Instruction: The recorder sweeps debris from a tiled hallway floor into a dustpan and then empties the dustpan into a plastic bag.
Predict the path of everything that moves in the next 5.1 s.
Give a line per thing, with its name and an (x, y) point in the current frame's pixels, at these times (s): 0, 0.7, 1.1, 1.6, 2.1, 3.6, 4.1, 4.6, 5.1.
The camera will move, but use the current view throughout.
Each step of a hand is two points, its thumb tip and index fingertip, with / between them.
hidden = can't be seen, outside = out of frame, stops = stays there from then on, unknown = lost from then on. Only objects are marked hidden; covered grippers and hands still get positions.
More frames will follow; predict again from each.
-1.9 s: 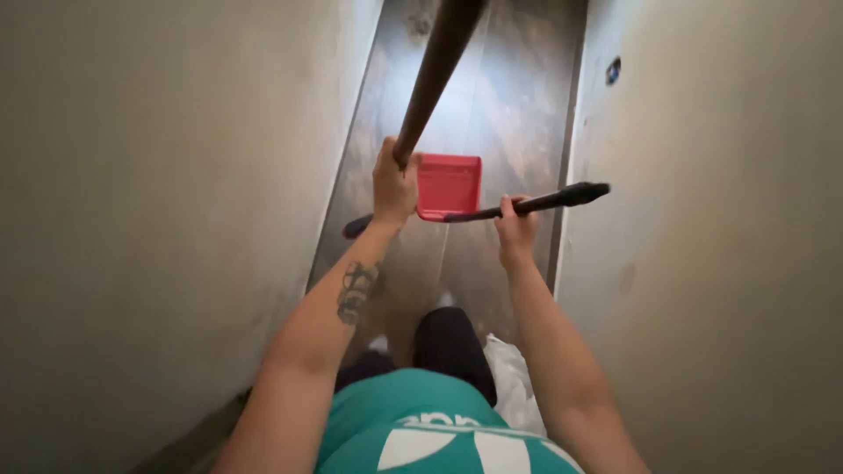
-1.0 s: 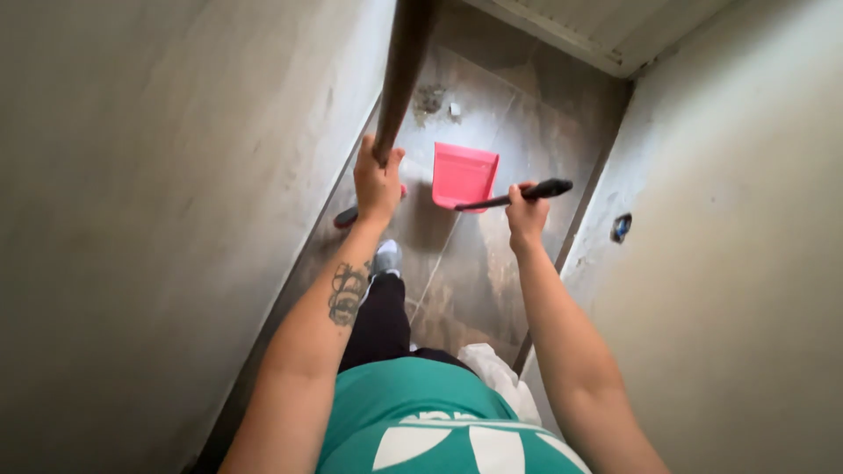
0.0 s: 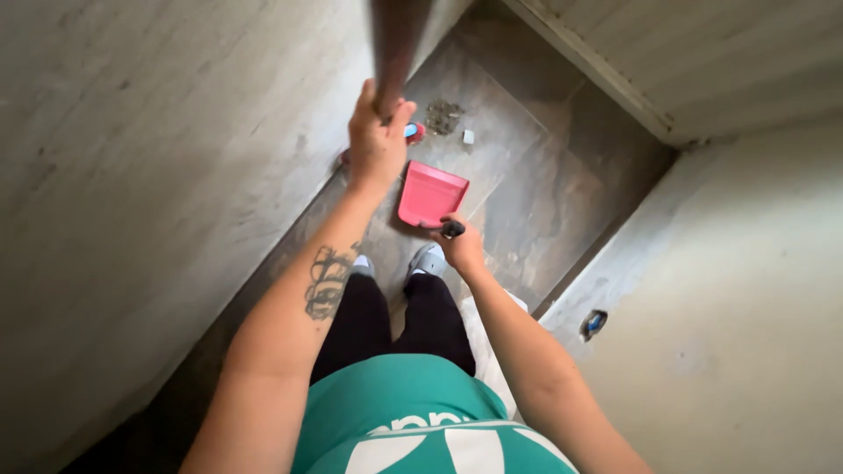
red broom with wooden handle: (387, 100) (533, 70) (475, 134) (530, 135) (534, 145) (491, 131) (508, 162) (532, 90) (467, 164)
red dustpan with long black handle: (432, 196) (408, 187) (408, 187) (408, 187) (410, 169) (412, 114) (414, 133) (408, 136) (391, 153)
pile of gray dust and debris: (443, 117) (443, 117) (443, 117) (443, 117) (443, 117) (443, 125) (416, 160) (405, 165) (400, 176)
small white scrap: (468, 137) hidden hidden hidden hidden hidden hidden (433, 191) (429, 200)
left hand: (410, 101)/(395, 93) (545, 90)/(537, 63) (574, 139)/(581, 102) (459, 270)/(475, 225) (449, 217)/(459, 209) (421, 158)/(429, 154) (423, 159)/(429, 156) (404, 188)/(407, 188) (397, 199)/(405, 194)
right hand: (430, 235)/(442, 219) (478, 193)/(459, 183) (487, 129)/(494, 119) (556, 142)/(566, 137) (560, 154)/(567, 154) (497, 158)/(498, 157) (524, 180)/(525, 183) (542, 110)/(545, 110) (481, 182)/(480, 184)

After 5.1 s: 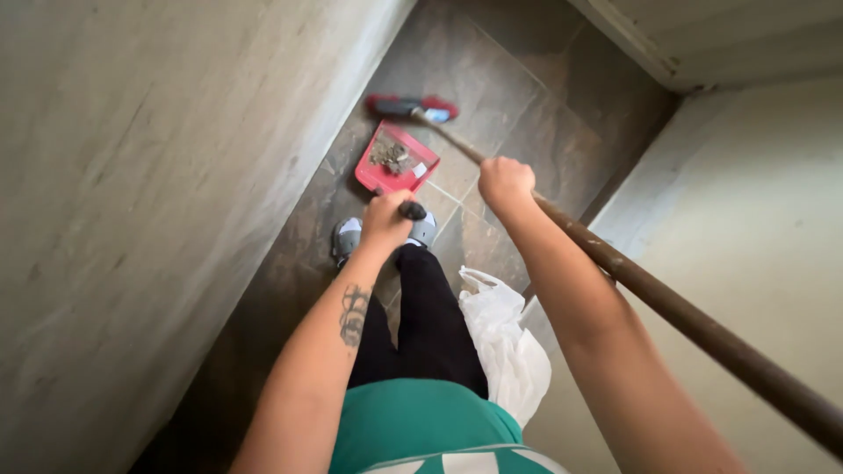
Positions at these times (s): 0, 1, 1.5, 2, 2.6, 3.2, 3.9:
red broom with wooden handle: (474, 155) (533, 150) (530, 190) (527, 105) (443, 172) (473, 229) (411, 226)
red dustpan with long black handle: (395, 162) (405, 169) (403, 179) (397, 194) (351, 255) (343, 296) (356, 322)
pile of gray dust and debris: (390, 155) (399, 160) (399, 170) (392, 182) (350, 238) (346, 275) (354, 300)
small white scrap: (419, 170) (426, 181) (424, 191) (420, 203) (376, 261) (368, 301) (381, 322)
left hand: (407, 211)/(415, 204) (418, 228)/(427, 222) (415, 222)/(425, 215) (398, 261)/(399, 260) (354, 304)/(357, 302) (356, 335)/(359, 331) (368, 364)/(371, 362)
right hand: (492, 176)/(490, 176) (546, 171)/(549, 170) (550, 200)/(552, 198) (543, 127)/(544, 125) (461, 192)/(462, 186) (493, 245)/(492, 240) (435, 237)/(436, 232)

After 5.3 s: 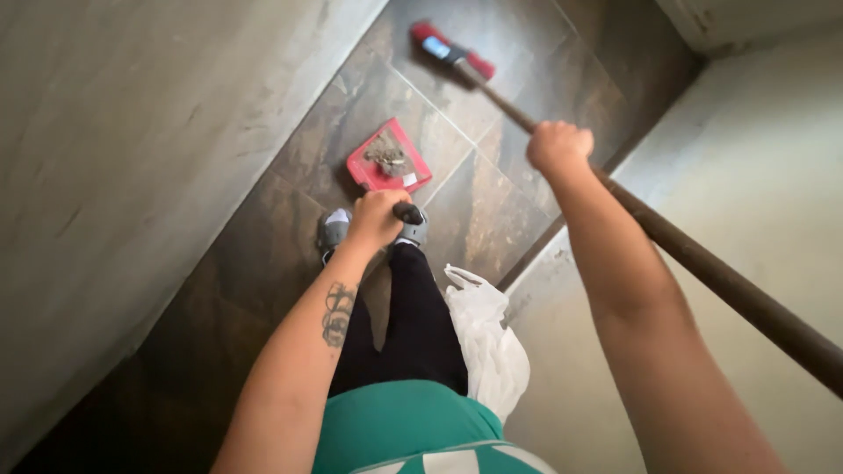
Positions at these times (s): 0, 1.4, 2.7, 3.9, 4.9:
red broom with wooden handle: (524, 122) (519, 196) (503, 232) (470, 315) (530, 291)
red dustpan with long black handle: (387, 161) (359, 182) (345, 246) (336, 273) (425, 231)
pile of gray dust and debris: (386, 154) (359, 180) (344, 240) (339, 268) (420, 221)
small white scrap: (410, 179) (378, 202) (366, 259) (345, 295) (443, 248)
left hand: (398, 211)/(408, 206) (372, 218)/(376, 217) (357, 285)/(360, 279) (334, 307)/(336, 301) (368, 315)/(365, 319)
right hand: (542, 146)/(544, 143) (537, 207)/(528, 198) (530, 244)/(515, 231) (480, 338)/(487, 331) (549, 330)/(550, 318)

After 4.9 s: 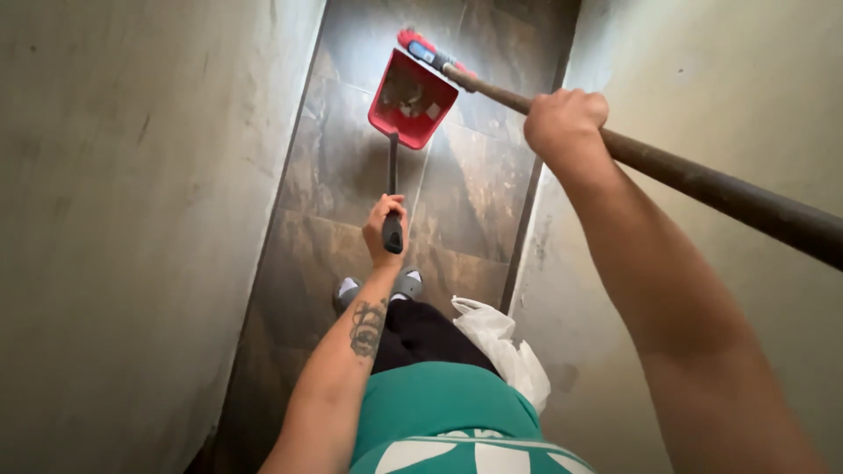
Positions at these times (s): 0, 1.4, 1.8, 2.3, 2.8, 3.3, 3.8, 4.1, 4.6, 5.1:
red broom with wooden handle: (516, 103) (491, 191) (495, 202) (511, 179) (505, 196) (498, 201) (485, 187) (506, 139) (547, 115) (487, 211)
red dustpan with long black handle: (411, 101) (358, 192) (354, 192) (358, 193) (356, 189) (360, 197) (363, 187) (366, 182) (359, 194) (351, 202)
pile of gray dust and debris: (403, 93) (348, 193) (343, 193) (344, 195) (345, 198) (346, 200) (353, 188) (355, 189) (350, 201) (339, 208)
small white scrap: (432, 111) (363, 212) hidden hidden hidden hidden (355, 209) (360, 202) (354, 215) (343, 222)
left hand: (399, 210)/(398, 211) (358, 219)/(362, 215) (364, 212)/(368, 206) (359, 201)/(371, 189) (375, 195)/(379, 185) (395, 211)/(395, 200) (395, 197)/(402, 187) (401, 191)/(408, 183) (400, 198)/(410, 187) (393, 212)/(402, 202)
right hand: (548, 120)/(547, 121) (512, 199)/(515, 200) (506, 203)/(514, 219) (542, 184)/(526, 182) (534, 200)/(525, 198) (525, 209)/(524, 204) (505, 189)/(504, 189) (525, 132)/(530, 133) (578, 114)/(581, 112) (505, 225)/(507, 223)

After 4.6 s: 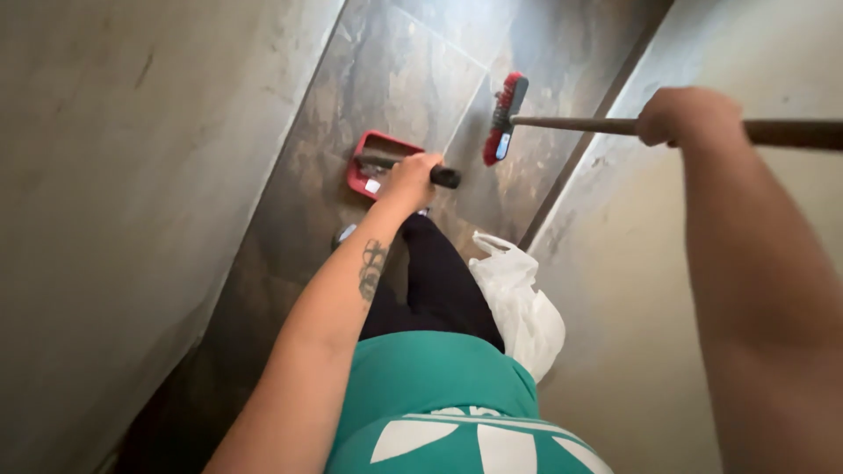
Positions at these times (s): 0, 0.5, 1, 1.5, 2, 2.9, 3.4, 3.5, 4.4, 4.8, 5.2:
red broom with wooden handle: (616, 126) (514, 206) (540, 200) (538, 223) (509, 239) (581, 200) (520, 237) (515, 242) (499, 240) (516, 251) (513, 256)
red dustpan with long black handle: (383, 165) (372, 171) (377, 175) (377, 175) (380, 173) (389, 173) (378, 177) (374, 174) (366, 179) stops
pile of gray dust and debris: (371, 170) (358, 175) (364, 182) (363, 179) (365, 180) (374, 173) (363, 182) (360, 179) stops
small white scrap: (373, 186) (360, 191) (365, 196) (365, 194) (365, 195) (365, 196) (365, 197) (362, 195) (354, 197) stops
left hand: (426, 179)/(440, 168) (415, 193)/(427, 184) (417, 187)/(426, 179) (412, 191)/(422, 181) (410, 192)/(421, 185) (412, 193)/(423, 181) (412, 199)/(423, 188) stops
right hand: (652, 137)/(656, 133) (529, 227)/(531, 224) (562, 224)/(562, 216) (564, 236)/(551, 226) (527, 258)/(530, 251) (608, 212)/(612, 201) (544, 248)/(547, 240) (535, 258)/(537, 249) (513, 256)/(517, 251) (535, 269)/(522, 255) (532, 273)/(527, 262)

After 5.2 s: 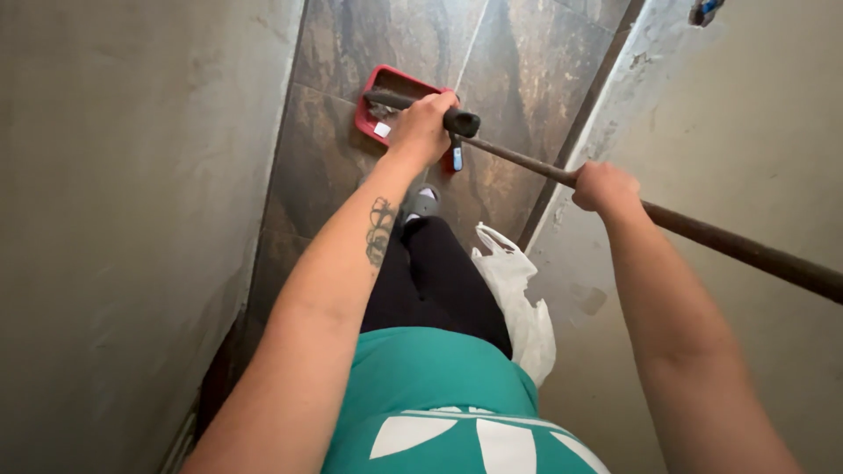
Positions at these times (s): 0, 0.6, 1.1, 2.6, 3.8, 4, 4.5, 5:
red broom with wooden handle: (560, 175) (532, 163) (628, 120) (553, 185) (572, 141) (560, 147) (559, 151) (556, 165)
red dustpan with long black handle: (394, 107) (403, 104) (405, 104) (393, 107) (414, 125) (410, 128) (404, 134) (401, 135)
pile of gray dust and debris: (381, 111) (388, 109) (389, 108) (378, 111) (405, 120) (401, 119) (393, 129) (385, 131)
left hand: (442, 123)/(453, 108) (442, 119)/(457, 104) (446, 117)/(462, 101) (441, 123)/(456, 110) (440, 144)/(437, 133) (442, 141)/(440, 129) (430, 135)/(439, 124) (433, 133)/(441, 122)
right hand: (583, 191)/(576, 180) (555, 178)/(556, 168) (664, 134)/(661, 124) (572, 198)/(573, 190) (595, 159)/(595, 152) (582, 163)/(582, 156) (588, 163)/(587, 154) (580, 176)/(566, 164)

